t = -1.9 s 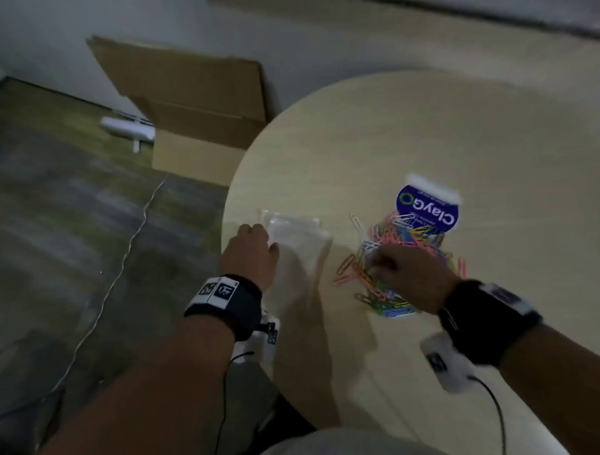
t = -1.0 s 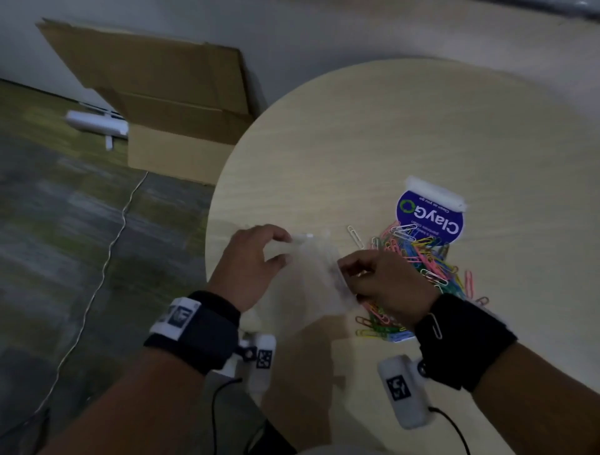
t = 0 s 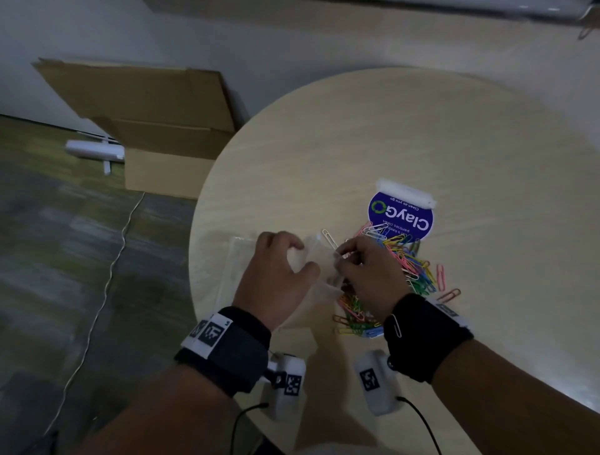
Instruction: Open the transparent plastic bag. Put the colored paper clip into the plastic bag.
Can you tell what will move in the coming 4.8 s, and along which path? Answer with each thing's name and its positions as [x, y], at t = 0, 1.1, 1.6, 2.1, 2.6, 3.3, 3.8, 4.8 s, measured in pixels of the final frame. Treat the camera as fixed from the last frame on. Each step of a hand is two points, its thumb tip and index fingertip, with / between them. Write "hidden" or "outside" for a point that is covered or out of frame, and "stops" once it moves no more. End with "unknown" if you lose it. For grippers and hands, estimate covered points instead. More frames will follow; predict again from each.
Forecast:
transparent plastic zip bag: [319, 267] [323, 272] [325, 268] [339, 271] [336, 268] [333, 269] [320, 276] [301, 283]
left hand: [321, 265]/[306, 251] [324, 304]/[308, 244] [328, 298]/[306, 241] [337, 300]/[323, 247] [331, 289]/[322, 254] [334, 261]/[320, 277] [302, 265]/[278, 285] [310, 319]/[294, 267]
right hand: [338, 261]/[337, 260] [396, 269]/[410, 264] [415, 267]/[414, 265] [360, 271]/[361, 253] [365, 272]/[358, 268] [346, 267]/[339, 268] [341, 260]/[338, 264] [415, 324]/[421, 309]

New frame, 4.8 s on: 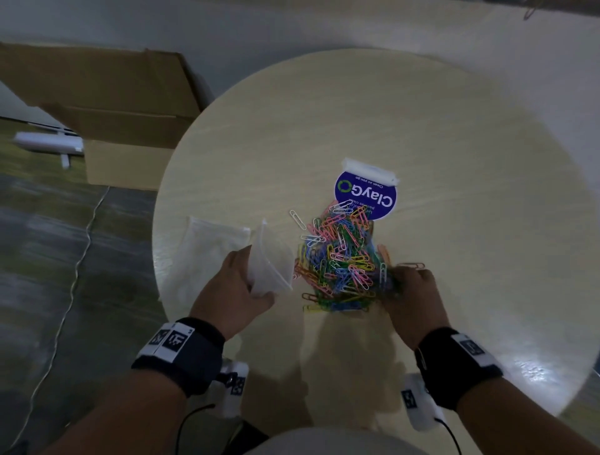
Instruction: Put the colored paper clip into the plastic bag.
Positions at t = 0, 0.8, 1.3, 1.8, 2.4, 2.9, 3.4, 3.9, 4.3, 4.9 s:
transparent plastic zip bag: [268, 263] [282, 261] [286, 259] [290, 260] [283, 264] [280, 266] [284, 268] stops
small bunch of yellow and green paper clips: hidden hidden [387, 256] [315, 245] hidden hidden hidden hidden hidden hidden
small bunch of colored paper clips: hidden hidden hidden hidden hidden hidden hidden [380, 259] [340, 240] hidden
left hand: [278, 297]/[260, 247] [286, 294]/[266, 247] [287, 292]/[266, 245] [290, 294]/[270, 250] [285, 293]/[263, 250] [283, 299]/[264, 256] stops
right hand: [380, 295]/[386, 281] [364, 263]/[373, 246] [381, 263]/[380, 263] [321, 249]/[324, 253] [367, 292]/[387, 284] [365, 257]/[392, 258] [350, 271]/[371, 256] [376, 267]/[373, 259] [338, 252]/[338, 238] [339, 249]/[330, 235]

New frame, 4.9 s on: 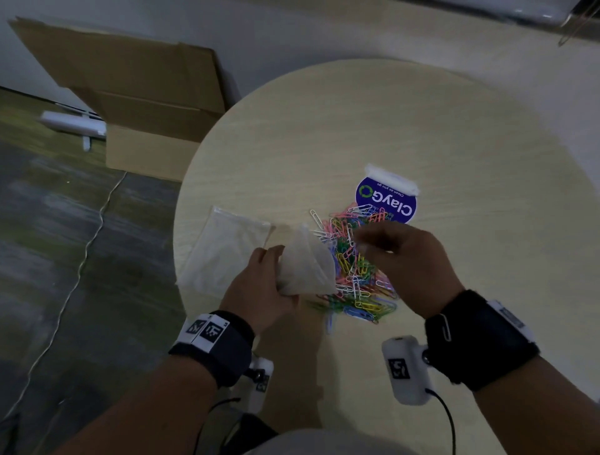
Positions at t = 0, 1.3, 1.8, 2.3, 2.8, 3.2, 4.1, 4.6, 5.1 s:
transparent plastic zip bag: [306, 265] [307, 268] [312, 267] [313, 267] [301, 268] [292, 281] [295, 280] [301, 278] [310, 270]
small bunch of yellow and red paper clips: hidden [389, 281] [376, 253] [333, 260] hidden hidden hidden hidden hidden
small bunch of blue and pink paper clips: hidden hidden hidden hidden hidden hidden [370, 248] [384, 260] [387, 248]
left hand: [297, 295]/[285, 250] [302, 298]/[291, 254] [303, 299]/[294, 253] [303, 299]/[295, 253] [296, 297]/[282, 254] [286, 312]/[277, 266] [286, 312]/[276, 266] [292, 309]/[283, 264] [300, 300]/[289, 258]
right hand: [362, 250]/[355, 236] [384, 289]/[381, 282] [364, 261]/[365, 258] [344, 257]/[331, 240] [366, 277]/[394, 255] [369, 280]/[373, 277] [366, 254]/[375, 242] [383, 265]/[378, 256] [375, 257]/[373, 247]

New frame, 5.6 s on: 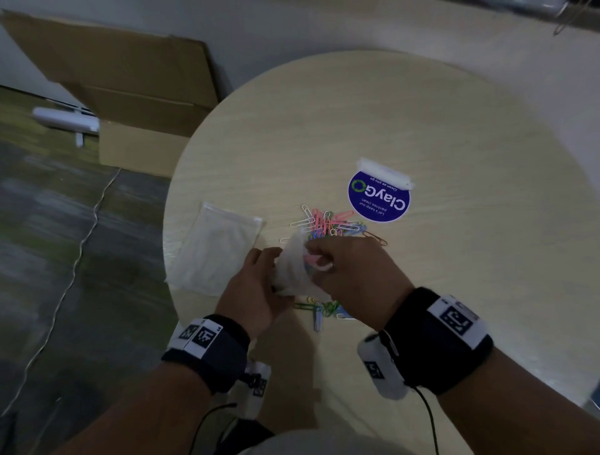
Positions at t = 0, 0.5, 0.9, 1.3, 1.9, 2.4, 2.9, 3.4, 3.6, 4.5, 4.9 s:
transparent plastic zip bag: [297, 269] [290, 273] [290, 277] [291, 275] [300, 271] [300, 271] [284, 278] [282, 278] [284, 278] [297, 271] [296, 271]
small bunch of colored paper clips: hidden hidden hidden [376, 271] [370, 249] [316, 247] hidden hidden hidden hidden hidden
left hand: [293, 299]/[286, 259] [282, 304]/[271, 262] [282, 307]/[271, 264] [283, 305]/[271, 265] [289, 302]/[279, 261] [289, 302]/[280, 262] [275, 310]/[264, 267] [274, 309]/[261, 267] [275, 309]/[263, 266] [285, 302]/[275, 260] [284, 302]/[274, 262]
right hand: [314, 271]/[305, 254] [376, 320]/[385, 305] [360, 273]/[391, 252] [371, 282]/[378, 266] [363, 258]/[363, 256] [325, 258]/[312, 242] [374, 313]/[375, 310] [349, 271]/[363, 254] [365, 275]/[368, 253] [348, 260]/[341, 250] [347, 250]/[338, 242]

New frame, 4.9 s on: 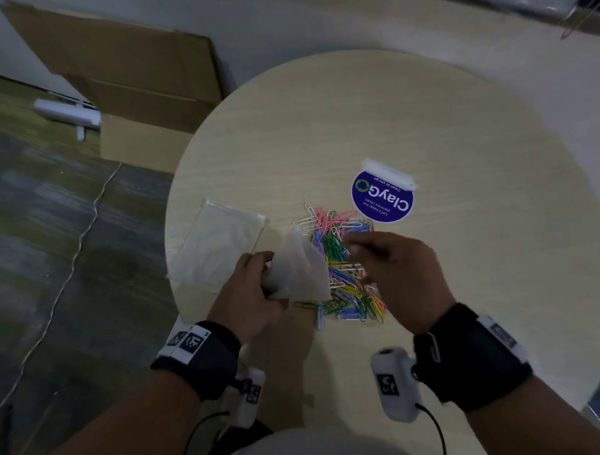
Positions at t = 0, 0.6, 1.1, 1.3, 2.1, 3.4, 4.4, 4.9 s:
transparent plastic zip bag: [299, 269] [280, 275] [287, 275] [291, 272] [301, 271] [289, 279] [294, 273] [275, 281]
small bunch of colored paper clips: hidden hidden [376, 280] [380, 273] [327, 259] hidden hidden hidden
small bunch of colored paper clips: hidden hidden hidden hidden hidden [353, 243] [321, 265] hidden
left hand: [286, 300]/[277, 260] [273, 309]/[261, 266] [276, 305]/[265, 263] [279, 303]/[270, 262] [289, 302]/[278, 260] [278, 311]/[270, 270] [286, 303]/[277, 263] [278, 319]/[268, 271]
right hand: [352, 250]/[342, 241] [354, 281]/[378, 263] [371, 289]/[370, 282] [381, 281]/[383, 275] [331, 264]/[314, 248] [348, 252]/[353, 240] [315, 270]/[320, 266] [381, 290]/[389, 279]

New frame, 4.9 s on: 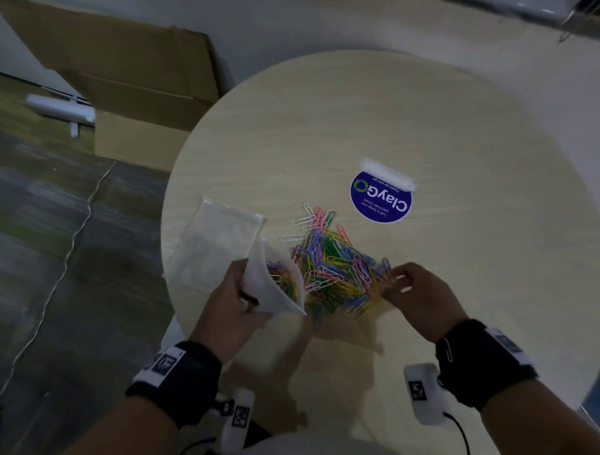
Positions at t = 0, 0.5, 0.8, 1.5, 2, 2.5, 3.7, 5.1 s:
transparent plastic zip bag: [273, 281] [282, 279] [288, 274] [297, 267] [297, 268] [292, 264] [257, 277] [271, 284]
small bunch of mostly blue paper clips: hidden [360, 263] [363, 264] [326, 263] hidden hidden hidden hidden
left hand: [276, 319]/[266, 271] [283, 310]/[271, 266] [284, 300]/[273, 264] [289, 296]/[279, 260] [288, 298]/[278, 260] [283, 267]/[265, 259] [266, 305]/[252, 269] [275, 311]/[263, 276]
right hand: [380, 290]/[388, 279] [351, 275]/[361, 258] [366, 272]/[364, 263] [335, 274]/[327, 266] [340, 254]/[335, 246] [318, 261]/[324, 266] [390, 346]/[394, 340] [344, 276]/[346, 252]

